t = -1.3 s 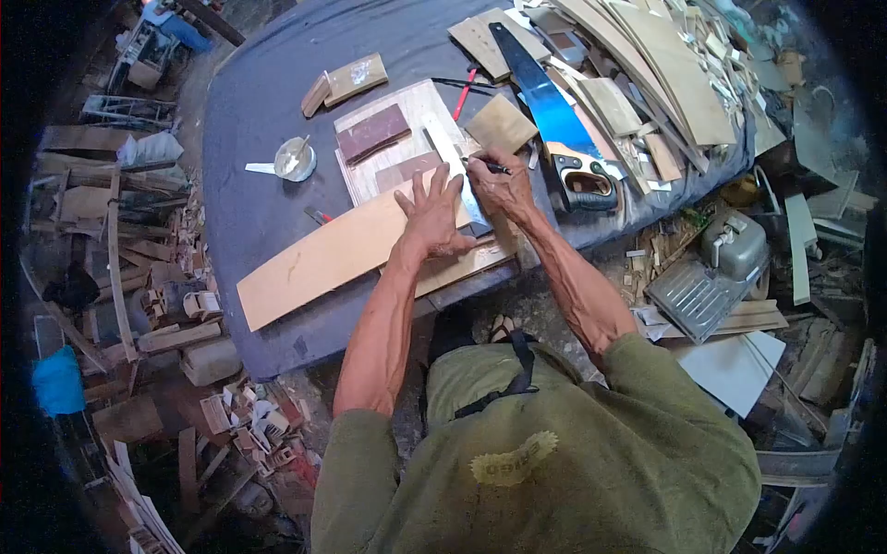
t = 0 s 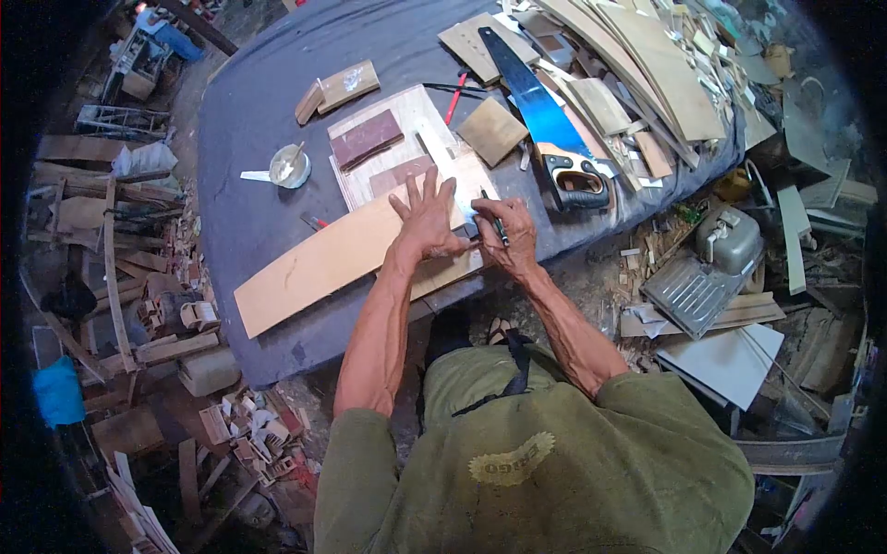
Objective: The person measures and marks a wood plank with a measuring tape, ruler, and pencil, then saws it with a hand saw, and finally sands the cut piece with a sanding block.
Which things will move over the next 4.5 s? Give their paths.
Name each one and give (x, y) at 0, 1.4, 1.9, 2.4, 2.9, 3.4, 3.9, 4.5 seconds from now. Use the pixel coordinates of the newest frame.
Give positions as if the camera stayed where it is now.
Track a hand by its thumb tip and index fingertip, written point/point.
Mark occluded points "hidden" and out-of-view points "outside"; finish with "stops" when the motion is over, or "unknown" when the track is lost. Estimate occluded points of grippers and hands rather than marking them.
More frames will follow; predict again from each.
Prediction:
short dark green pencil: (496, 220) (498, 235) (499, 234) (519, 229) (520, 228) (523, 223) (503, 179) (497, 171)
right hand: (483, 218)/(480, 204) (485, 232)/(483, 218) (489, 234)/(486, 219) (511, 225)/(512, 207) (508, 222)/(510, 207) (515, 211)/(511, 203) (492, 171)/(486, 171) (487, 165)/(483, 165)

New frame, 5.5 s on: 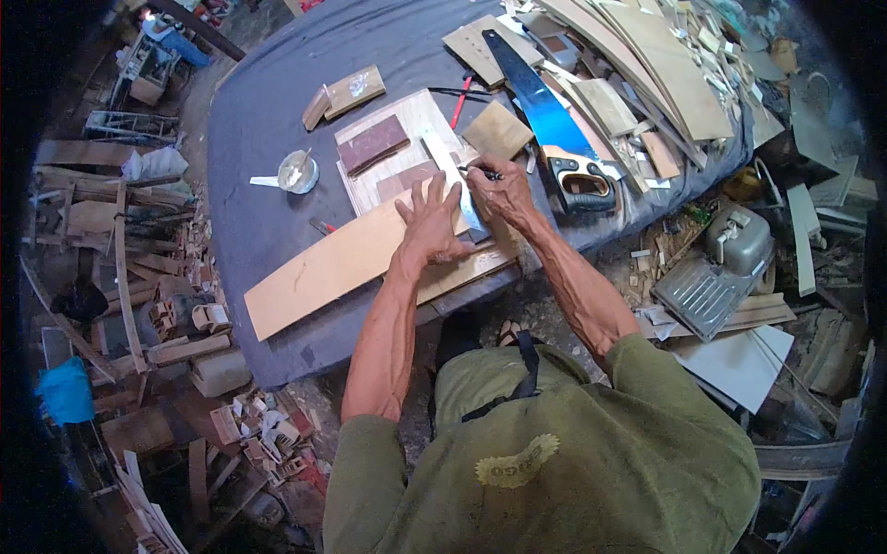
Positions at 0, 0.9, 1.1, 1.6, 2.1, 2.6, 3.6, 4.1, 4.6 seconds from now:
metal try square: (457, 186) (463, 192) (458, 190) (437, 177) (416, 165) (433, 147) (419, 135) stops
short dark green pencil: (482, 172) (524, 205) (503, 161) (409, 136) (414, 156) stops
long black pen: (460, 91) (460, 91) (460, 91) (460, 91) (453, 91) (467, 83) (478, 143) (501, 157) (468, 188)
left hand: (465, 253)/(457, 186) (469, 253)/(456, 186) (469, 254)/(456, 185) (468, 248)/(451, 187) (466, 253)/(450, 185) (468, 251)/(452, 184) (444, 165)/(446, 167) (419, 175)/(420, 167) (429, 165)/(437, 167)
right hand: (472, 170)/(472, 170) (513, 203)/(509, 198) (492, 163)/(496, 174) (400, 147)/(418, 145) (460, 89)/(466, 92) (461, 81)/(472, 83) (464, 129)/(462, 151) (483, 144)/(495, 147) (467, 195)/(480, 190)

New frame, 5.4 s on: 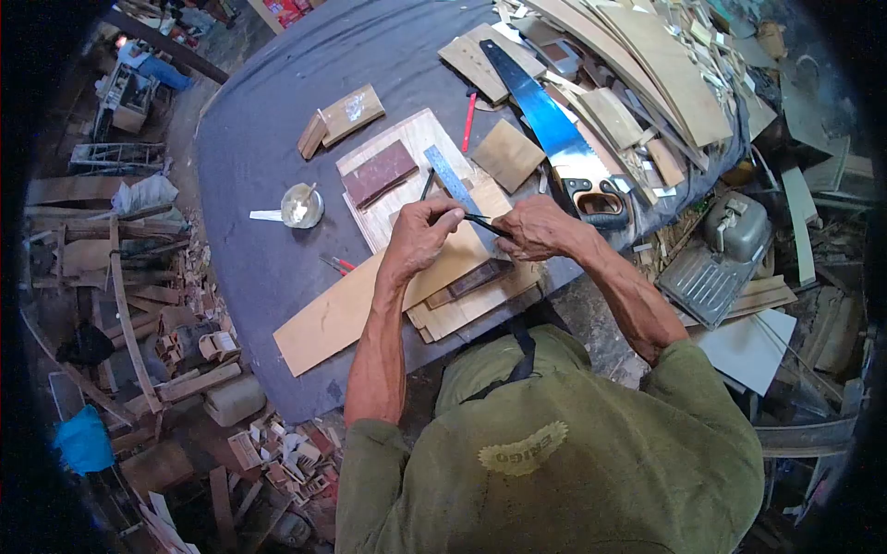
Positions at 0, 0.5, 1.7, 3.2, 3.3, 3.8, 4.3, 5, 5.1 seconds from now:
metal try square: (462, 198) (462, 198) (480, 218) (487, 216) (488, 216) (489, 217) (483, 211) (476, 202) (477, 203)
long black pen: (489, 227) (489, 240) (543, 220) (530, 277) (531, 277) (532, 277) (542, 261) (543, 231) (544, 231)
left hand: (460, 212)/(464, 213) (475, 224)/(476, 228) (487, 255)/(466, 204) (488, 282)/(465, 207) stops
right hand: (500, 243)/(508, 232) (493, 255)/(507, 242) (520, 209)/(514, 200) (515, 283)/(513, 265) (515, 284)/(514, 267) (517, 279)/(516, 267) (528, 256)/(524, 248) (523, 223)/(519, 210) (522, 224)/(521, 212)

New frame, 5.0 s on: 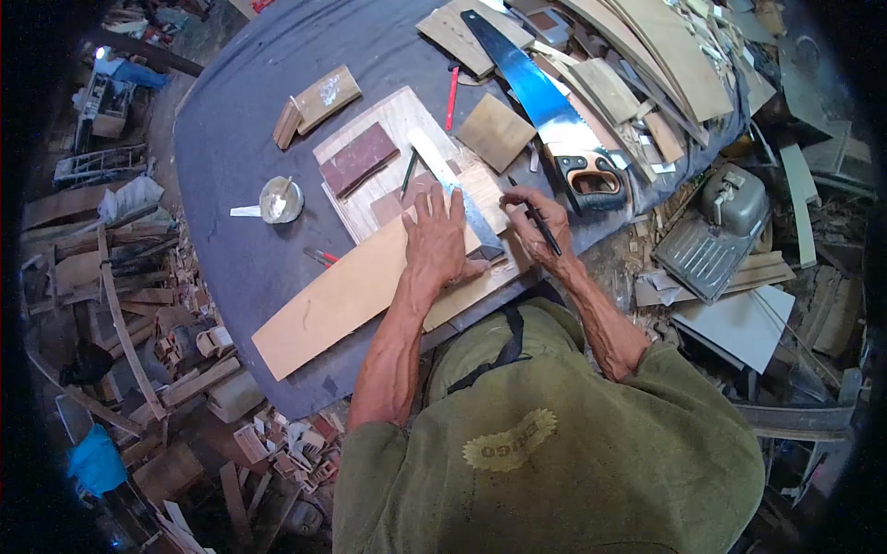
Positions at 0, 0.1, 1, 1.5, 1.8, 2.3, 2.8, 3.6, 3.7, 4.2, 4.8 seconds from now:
long black pen: (536, 217) (537, 217) (521, 220) (520, 220) (520, 220) (517, 219) (519, 219) (497, 192) (497, 192) (495, 191) (515, 213)
right hand: (514, 207)/(509, 194) (513, 208)/(511, 195) (499, 224)/(499, 199) (499, 223)/(498, 200) (498, 224)/(496, 198) (495, 224)/(496, 200) (498, 219)/(496, 199) (475, 188)/(474, 180) (475, 187)/(473, 179) (472, 186)/(470, 179) (492, 214)/(497, 214)

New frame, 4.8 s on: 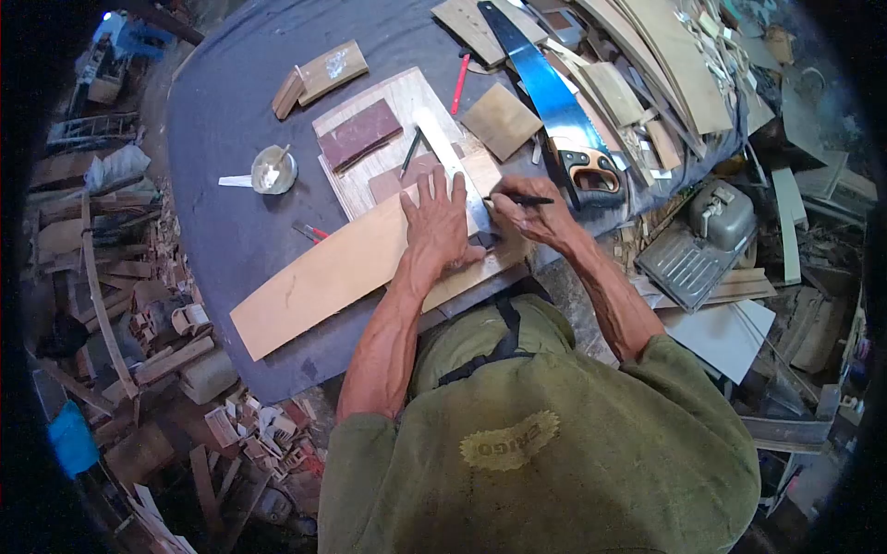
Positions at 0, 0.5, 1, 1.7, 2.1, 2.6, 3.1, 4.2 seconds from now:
long black pen: (520, 199) (539, 194) (501, 137) (478, 120) (510, 138) (500, 154) (506, 163) (500, 156)
left hand: (475, 256)/(456, 175) (476, 255)/(456, 175) (474, 253)/(455, 174) (475, 255)/(455, 175) (476, 255)/(455, 176) (475, 249)/(455, 175) (477, 253)/(455, 174) (461, 198)/(442, 171)
right hand: (497, 199)/(501, 200) (514, 192)/(514, 187) (478, 144)/(491, 157) (460, 132)/(478, 142) (482, 137)/(482, 138) (474, 155)/(475, 152) (482, 166)/(481, 167) (484, 171)/(496, 167)

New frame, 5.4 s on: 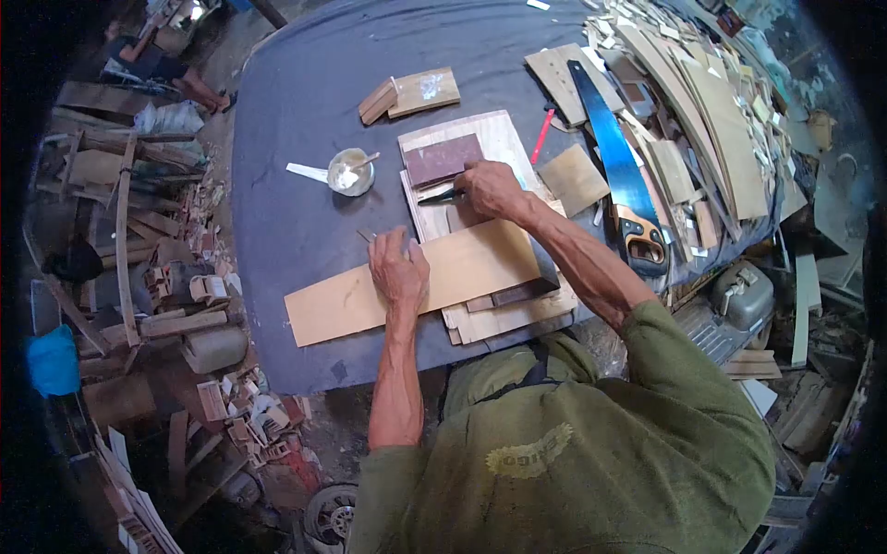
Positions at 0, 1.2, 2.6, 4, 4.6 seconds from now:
metal try square: (535, 249) (533, 223) (621, 173) (634, 219) (619, 207)
square brown wood piece: (574, 180) (574, 180) (574, 180) (566, 150) (577, 162)
left hand: (413, 244)/(403, 231) (495, 283)/(483, 234) (521, 256)/(502, 209) (561, 165)/(568, 129) (576, 167)/(579, 133)
right hand: (470, 193)/(464, 190) (564, 286)/(560, 293) (655, 218)/(649, 226) (656, 277)/(651, 280) (642, 265)/(638, 267)

